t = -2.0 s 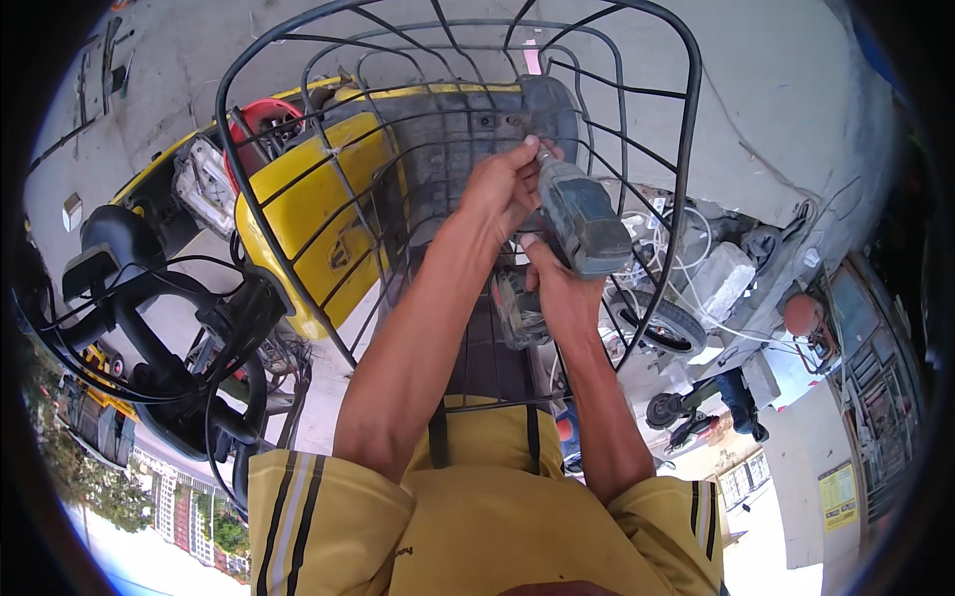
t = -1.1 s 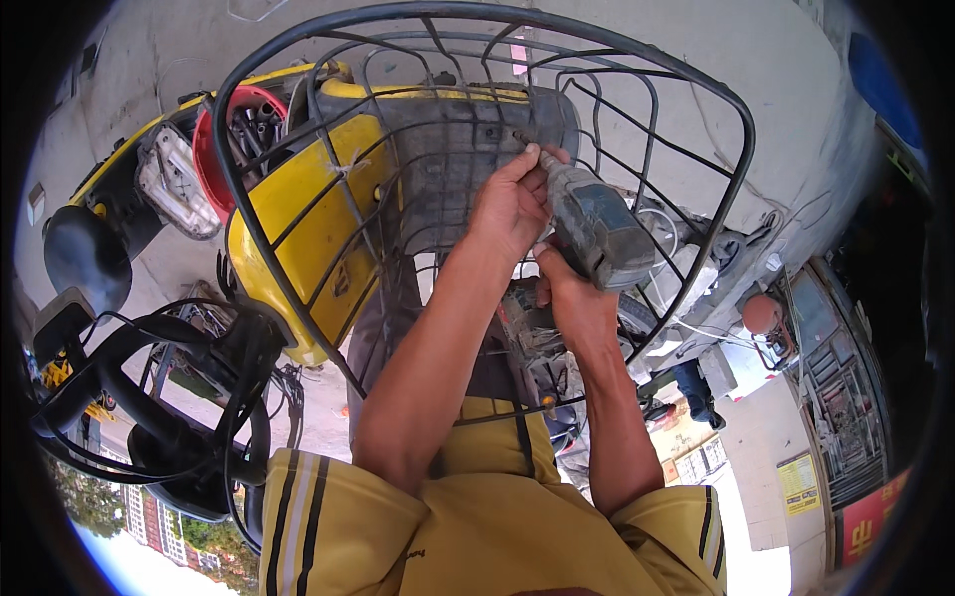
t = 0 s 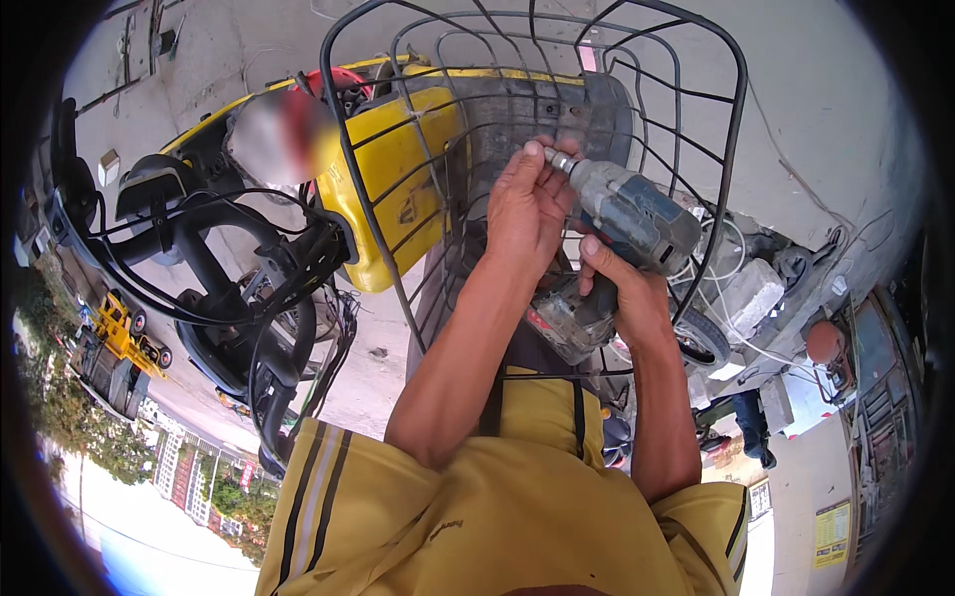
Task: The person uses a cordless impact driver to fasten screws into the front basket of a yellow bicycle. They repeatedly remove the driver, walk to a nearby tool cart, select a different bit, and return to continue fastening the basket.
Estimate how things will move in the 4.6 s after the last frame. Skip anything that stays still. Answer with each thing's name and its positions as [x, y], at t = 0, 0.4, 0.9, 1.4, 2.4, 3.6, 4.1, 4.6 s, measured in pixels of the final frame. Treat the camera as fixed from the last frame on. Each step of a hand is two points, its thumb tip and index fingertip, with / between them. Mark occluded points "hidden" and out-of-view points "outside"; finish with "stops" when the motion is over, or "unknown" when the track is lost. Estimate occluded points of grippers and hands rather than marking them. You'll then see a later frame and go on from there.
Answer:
cordless impact driver: [624, 235] [584, 230] [585, 228] [594, 211] [632, 347] [649, 515] [643, 348] [576, 261]
screwdriver bit with chrome socket: [552, 156] [506, 166] [504, 161] [505, 155] [536, 247] [666, 396] [557, 256] [508, 213]
left hand: [537, 147]/[553, 146] [494, 159]/[508, 158] [492, 154]/[505, 153] [492, 149]/[505, 147] [542, 250]/[562, 237] [653, 449]/[676, 420] [554, 258]/[568, 245] [502, 211]/[512, 209]
right hand: [587, 240]/[584, 237] [578, 221]/[553, 238] [572, 219]/[551, 236] [568, 207]/[560, 218] [613, 348]/[585, 338] [609, 453]/[632, 422] [606, 372]/[592, 348] [564, 266]/[554, 274]

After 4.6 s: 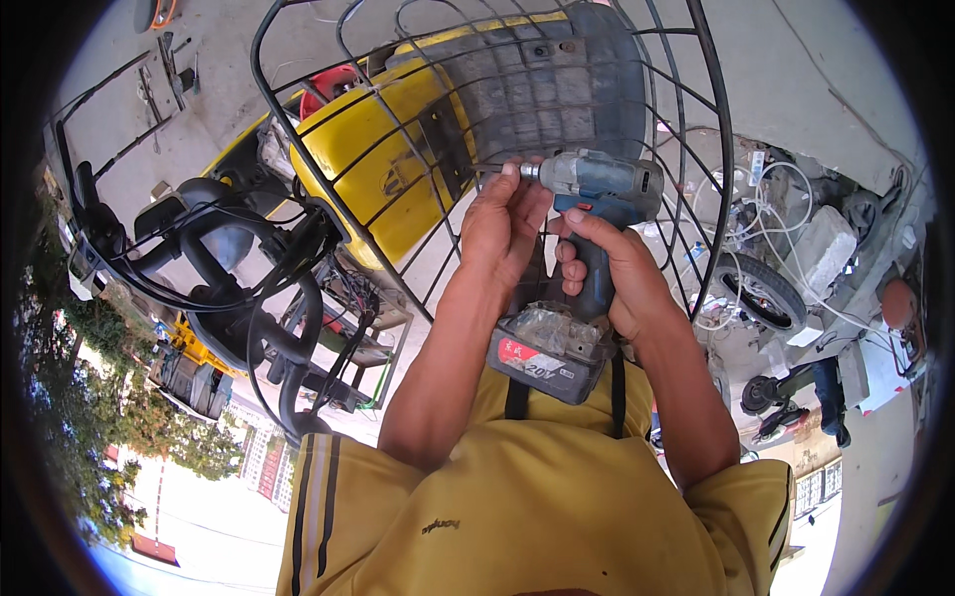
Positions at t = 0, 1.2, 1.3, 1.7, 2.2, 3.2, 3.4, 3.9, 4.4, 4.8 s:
cordless impact driver: [597, 212] [602, 214] [615, 236] [596, 408] outside [416, 561] [488, 531] [600, 389] hidden hidden
screwdriver bit with chrome socket: [512, 168] [503, 169] [503, 175] [507, 311] outside [238, 532] [227, 516] [222, 474] [329, 224] hidden
left hand: [511, 168]/[524, 164] [498, 159]/[516, 161] [499, 165]/[521, 167] [492, 398]/[473, 365] outside [239, 537]/[234, 536] [231, 518]/[224, 521] [223, 478]/[213, 475] [325, 219]/[329, 219] [377, 144]/[380, 152]
right hand: [575, 216]/[569, 228] [572, 225]/[564, 239] [589, 249]/[573, 259] [659, 385]/[598, 383] [546, 570]/[491, 539] [402, 540]/[386, 516] [452, 514]/[456, 492] [576, 386]/[582, 377] [530, 393]/[537, 386] [497, 401]/[504, 396]

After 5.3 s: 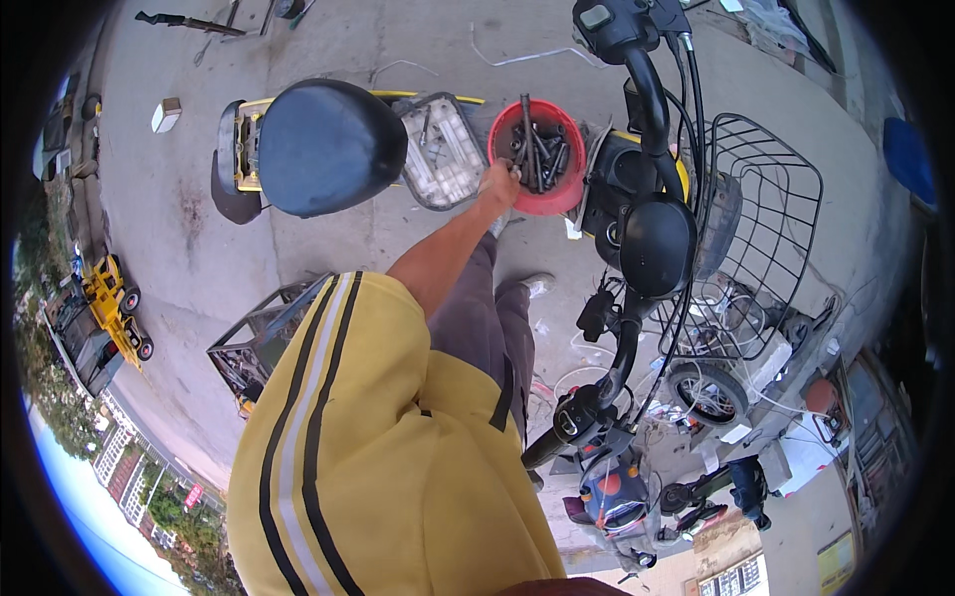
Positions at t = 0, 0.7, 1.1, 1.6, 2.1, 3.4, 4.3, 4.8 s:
cordless impact driver: hidden hidden hidden [601, 405] [633, 434] [299, 414] [247, 345] [239, 376]
screwdriver bit with chrome socket: hidden hidden [453, 194] [393, 446] [437, 540] [319, 486] [321, 495] [309, 489]
left hand: [508, 170]/[508, 168] [431, 135]/[419, 129] [459, 187]/[462, 178] [340, 428]/[385, 424] [390, 540]/[428, 540] [302, 481]/[307, 475] [316, 495]/[315, 485] [304, 488]/[302, 479]
right hand: [546, 445]/[550, 442] [536, 460]/[539, 461] [559, 449]/[562, 450] [582, 415]/[587, 409] [610, 427]/[619, 421] [311, 426]/[307, 415] [257, 351]/[253, 340] [277, 438]/[277, 440]

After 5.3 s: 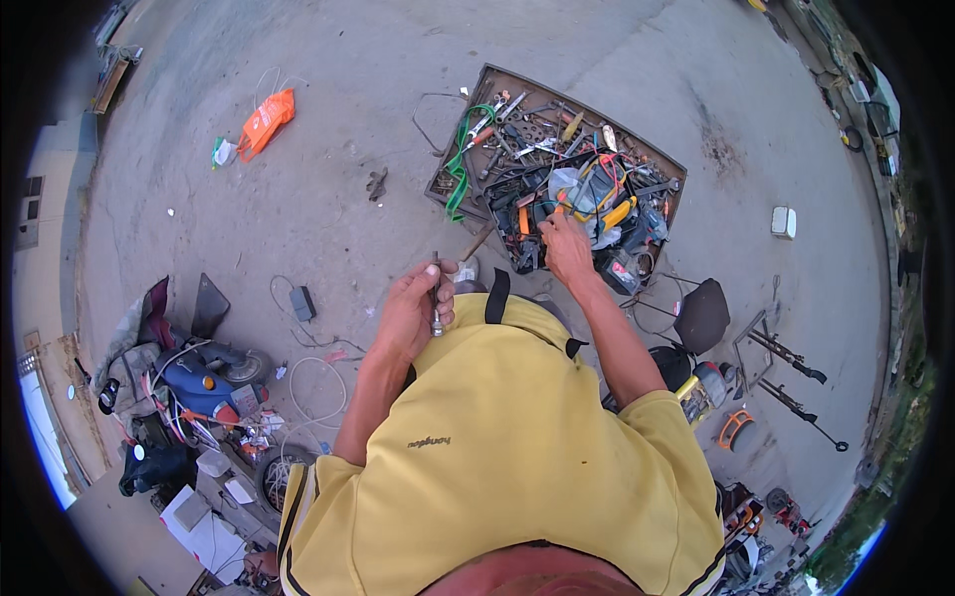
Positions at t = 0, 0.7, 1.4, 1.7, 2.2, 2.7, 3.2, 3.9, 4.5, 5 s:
screwdriver bit with chrome socket: [436, 295] [440, 234] hidden hidden hidden [436, 249] [456, 248] [489, 248] [548, 208] [564, 210]
black tool tray with multimeter and pliers: [564, 209] [560, 213] [554, 208] [531, 190] [493, 166] [524, 163] stops
bent silver metal bracket: hidden hidden hidden [623, 215] [623, 215] [623, 215] [623, 215] [614, 193] [655, 207] [630, 234]
left hand: [438, 266]/[454, 271] [464, 236]/[458, 240] [490, 222]/[481, 223] [451, 212]/[446, 216] [412, 200]/[412, 204] [440, 244]/[443, 247] [462, 250]/[465, 259] [491, 250]/[494, 254] [552, 213]/[538, 214] [566, 213]/[554, 211]
right hand: [549, 243]/[544, 234] [556, 275]/[567, 253] [558, 250]/[564, 251] [534, 236]/[544, 238] [511, 230]/[514, 225] [552, 244]/[558, 232] [564, 244]/[566, 232] [585, 215]/[592, 209] [612, 250]/[609, 250] [589, 250]/[591, 248]

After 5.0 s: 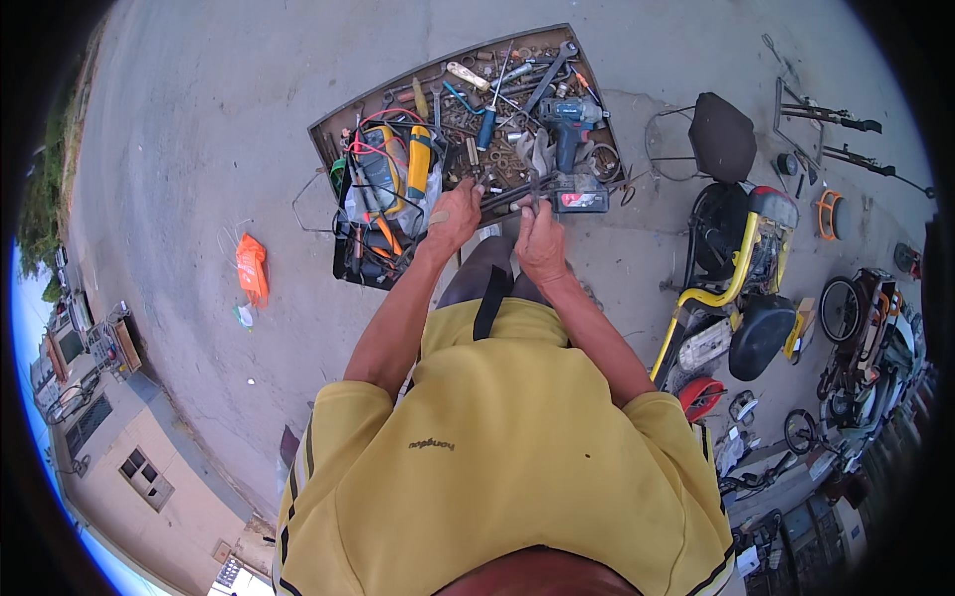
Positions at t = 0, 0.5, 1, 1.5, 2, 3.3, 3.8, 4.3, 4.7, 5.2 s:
cordless impact driver: [570, 128] [570, 128] [570, 128] [570, 128] [569, 128] [603, 423] [560, 459] [504, 484] [497, 496] [542, 504]
screwdriver bit with chrome socket: [477, 182] [477, 198] [476, 212] [473, 210] hidden [533, 150] [607, 305] [658, 350] hidden hidden
bent silver metal bracket: [539, 171] [509, 196] [519, 182] [510, 185] [503, 192] stops
left hand: [480, 186]/[473, 189] [480, 199]/[476, 211] [476, 208]/[477, 220] [475, 199]/[478, 213] [485, 203]/[482, 213] [535, 162]/[531, 152] [604, 315]/[602, 310] [655, 353]/[653, 351] [683, 345]/[681, 339] [681, 333]/[677, 331]
right hand: [523, 208]/[527, 202] [519, 228]/[521, 226] [518, 214]/[519, 213] [519, 224]/[525, 224] [544, 169]/[579, 135] [592, 404]/[601, 401] [553, 445]/[557, 447] [499, 470]/[501, 473] [499, 480]/[493, 479] [541, 490]/[535, 490]

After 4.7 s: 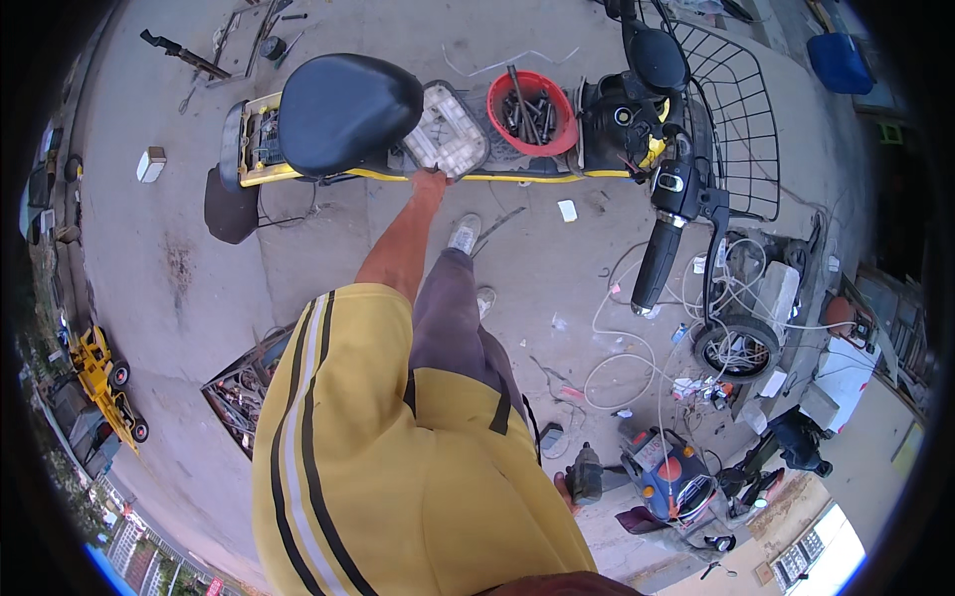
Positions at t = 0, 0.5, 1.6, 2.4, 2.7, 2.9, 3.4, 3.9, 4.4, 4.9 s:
cordless impact driver: [582, 478] [601, 444] [723, 392] [831, 306] [835, 240] [817, 162] [735, 130] [725, 131] stops
screwdriver bit with chrome socket: hidden hidden [725, 330] [793, 221] [788, 174] [778, 100] [706, 108] [697, 110] hidden hidden
left hand: [443, 173]/[441, 174] [432, 178]/[431, 184] [730, 327]/[730, 321] [824, 219]/[814, 218] [804, 172]/[795, 175] [785, 169]/[771, 138] [693, 174]/[682, 128] [687, 172]/[677, 133] [692, 165]/[675, 125] [691, 162]/[676, 122]
right hand: [561, 469]/[572, 465] [579, 440]/[585, 439] [699, 388]/[701, 382] [789, 303]/[795, 287] [800, 246]/[792, 232] [798, 161]/[783, 158] [717, 131]/[719, 138] [710, 134]/[710, 141] stops

